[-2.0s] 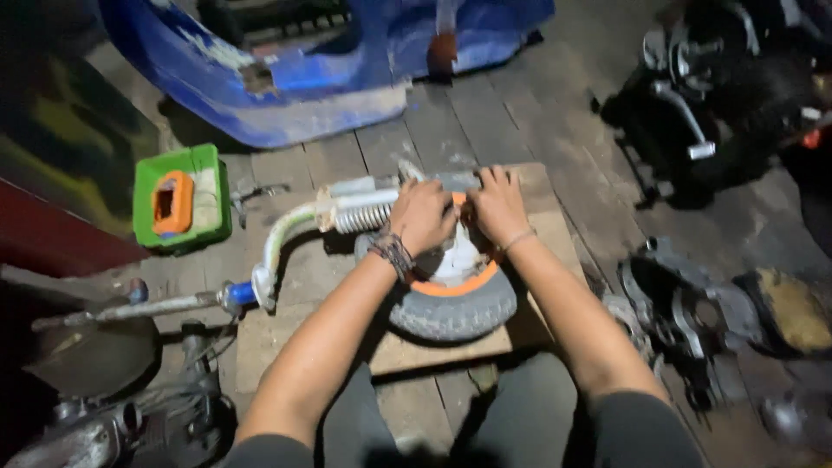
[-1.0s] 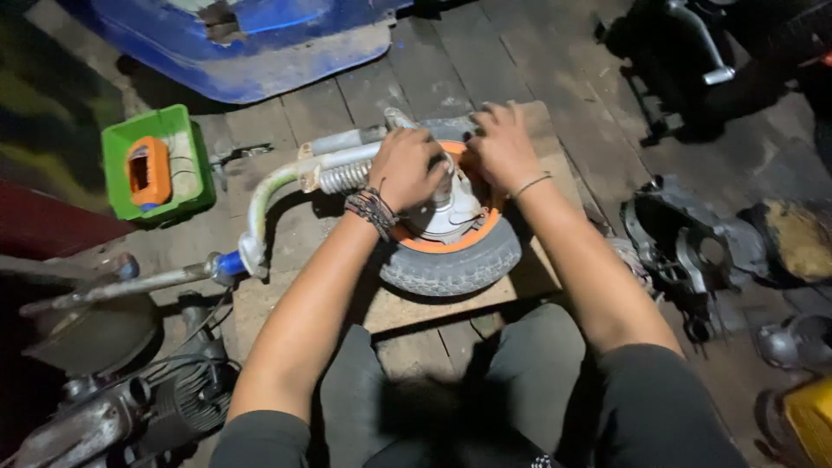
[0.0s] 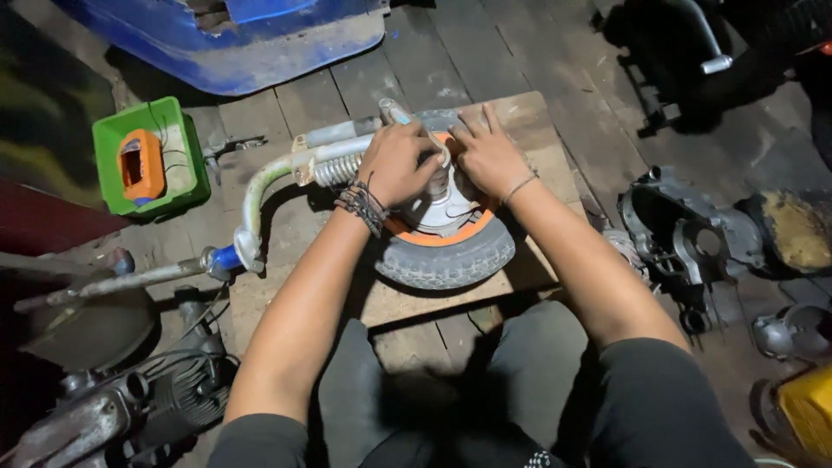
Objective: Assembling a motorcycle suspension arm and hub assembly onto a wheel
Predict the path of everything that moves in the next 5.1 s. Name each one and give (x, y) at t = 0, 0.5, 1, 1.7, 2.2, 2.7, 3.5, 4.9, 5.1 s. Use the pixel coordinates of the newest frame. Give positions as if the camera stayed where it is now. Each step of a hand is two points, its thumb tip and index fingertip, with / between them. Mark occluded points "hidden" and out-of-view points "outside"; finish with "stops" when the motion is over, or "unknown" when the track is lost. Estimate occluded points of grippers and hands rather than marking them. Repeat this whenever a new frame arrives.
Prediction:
small metal wrench: hidden hidden hidden hidden hidden (487, 138) (476, 156) hidden hidden
right hand: (462, 159)/(462, 156) (472, 154)/(471, 150) (474, 157)/(474, 152) (466, 155)/(472, 157) (471, 164)/(475, 158) (502, 134)/(499, 129) (487, 147)/(490, 148) (509, 183)/(506, 179) (505, 182)/(507, 183)

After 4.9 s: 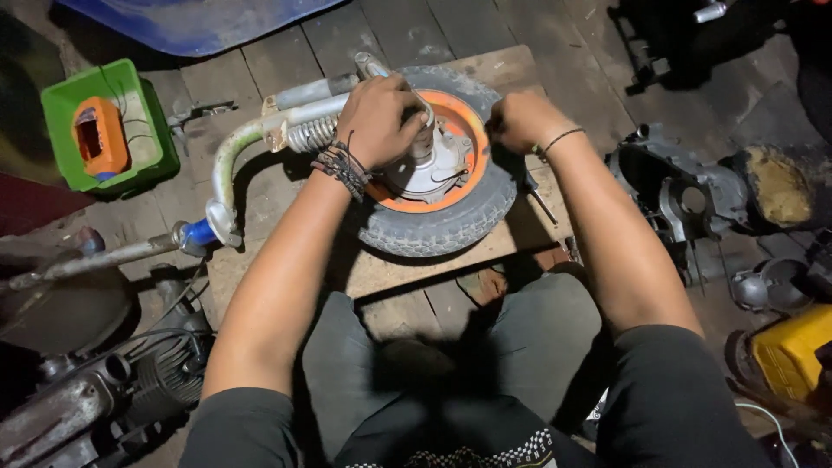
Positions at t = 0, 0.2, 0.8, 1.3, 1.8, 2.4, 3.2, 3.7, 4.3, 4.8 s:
scooter wheel with orange rim: (435, 169) (434, 169) (433, 168) (434, 168) (424, 167) (419, 167) stops
small metal wrench: hidden hidden hidden (471, 165) (470, 180) (427, 199) (418, 189) (442, 167) hidden hidden
left hand: (425, 114)/(417, 113) (426, 115)/(419, 112) (427, 116)/(417, 114) (426, 119)/(416, 116) (393, 135)/(390, 122) (339, 131)/(333, 116) (329, 169)/(323, 157) (336, 163)/(332, 150) (327, 164)/(324, 156) (334, 175)/(326, 167)
right hand: (494, 142)/(491, 139) (490, 141)/(492, 143) (486, 153)/(481, 151) (474, 167)/(481, 164) (473, 184)/(474, 177) (430, 198)/(439, 191) (425, 194)/(429, 183) (448, 160)/(450, 154) (381, 164)/(390, 157) (375, 160)/(378, 157)

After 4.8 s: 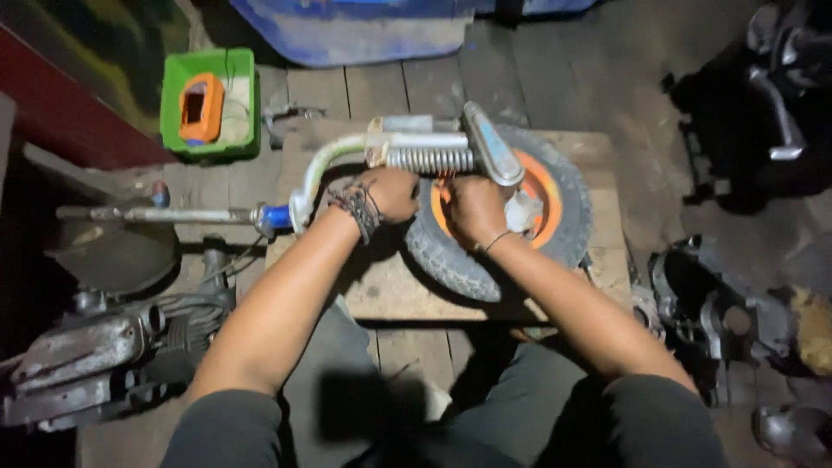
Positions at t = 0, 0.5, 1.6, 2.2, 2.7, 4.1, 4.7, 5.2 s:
scooter wheel with orange rim: (499, 213) (503, 216) (499, 211) (504, 225) (517, 223) (509, 223) stops
small metal wrench: hidden hidden hidden (532, 214) (592, 187) (566, 163) (556, 165) (565, 165)
left hand: (419, 203)/(410, 194) (419, 208)/(412, 200) (417, 201)/(406, 195) (486, 190)/(488, 156) (520, 190)/(520, 147) (507, 196)/(509, 163) (513, 202)/(512, 168) (510, 203)/(511, 169)
right hand: (451, 199)/(453, 198) (445, 215)/(446, 208) (455, 220)/(452, 216) (544, 214)/(542, 208) (587, 191)/(591, 184) (569, 183)/(571, 163) (559, 183)/(560, 162) (567, 184)/(572, 165)

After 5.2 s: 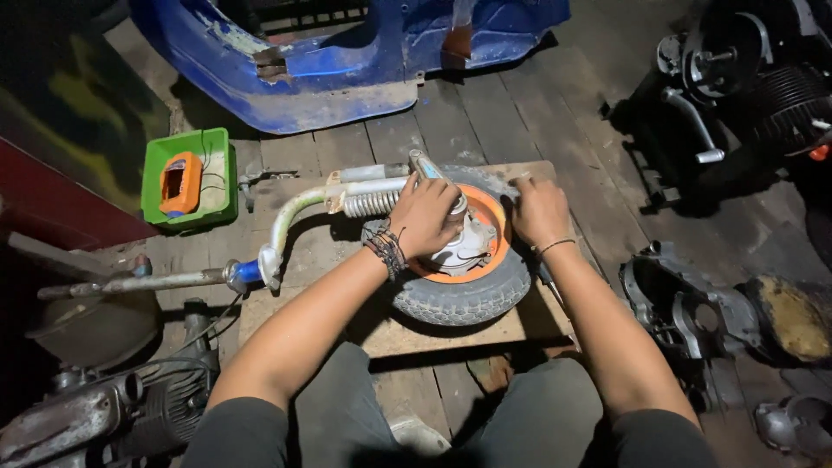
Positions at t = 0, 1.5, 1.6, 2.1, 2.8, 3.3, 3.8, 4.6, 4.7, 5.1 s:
small metal wrench: (508, 191) (507, 191) (522, 179) (502, 199) (492, 214) (521, 187) (504, 191) (498, 187) (503, 178) hidden
right hand: (513, 207)/(515, 190) (515, 205)/(515, 188) (529, 193)/(531, 175) (510, 206)/(507, 191) (506, 213)/(505, 194) (525, 197)/(522, 186) (497, 201)/(499, 194) (498, 186)/(508, 187) (512, 177)/(519, 179) (503, 188)/(512, 189)

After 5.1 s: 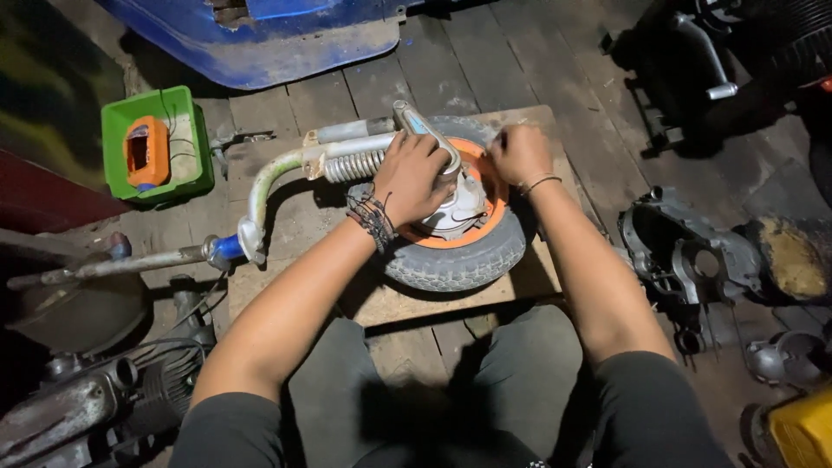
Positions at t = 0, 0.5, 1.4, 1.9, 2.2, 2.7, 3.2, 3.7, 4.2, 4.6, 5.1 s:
small metal wrench: hidden hidden hidden hidden hidden (481, 125) (479, 146) (493, 136) (499, 146) hidden hidden
left hand: (451, 190)/(441, 170) (451, 188)/(441, 170) (451, 173)/(441, 162) (448, 175)/(442, 162) stops
right hand: (498, 141)/(508, 141) (497, 140)/(505, 140) (459, 139)/(467, 135) (454, 140)/(463, 138) (459, 135)/(468, 134) (494, 125)/(501, 126) (483, 138)/(490, 137) (504, 132)/(513, 131) (506, 142)/(511, 140) (500, 143)/(507, 144) (506, 145)/(512, 147)

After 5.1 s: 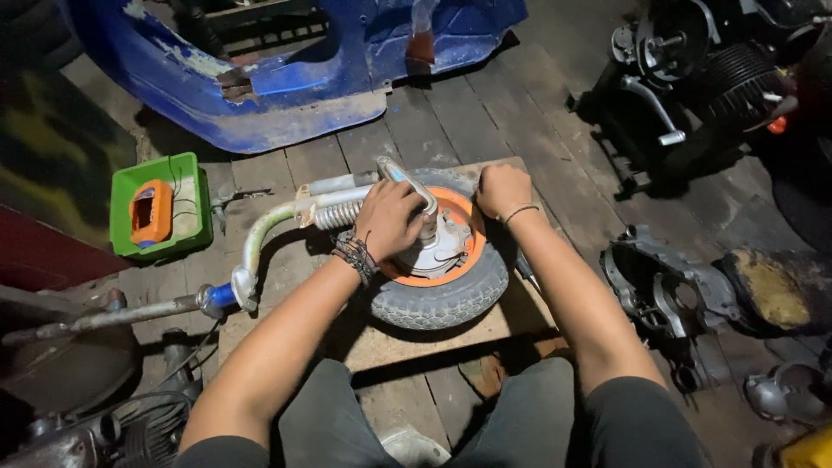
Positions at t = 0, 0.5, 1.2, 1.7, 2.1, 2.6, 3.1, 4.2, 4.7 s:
right hand: (480, 189)/(486, 191) (477, 203)/(486, 201) (474, 200)/(488, 198) (471, 219)/(487, 217) (481, 206)/(494, 202) (478, 215)/(489, 212) (482, 196)/(493, 197) (475, 206)/(487, 204) (474, 206)/(487, 202)

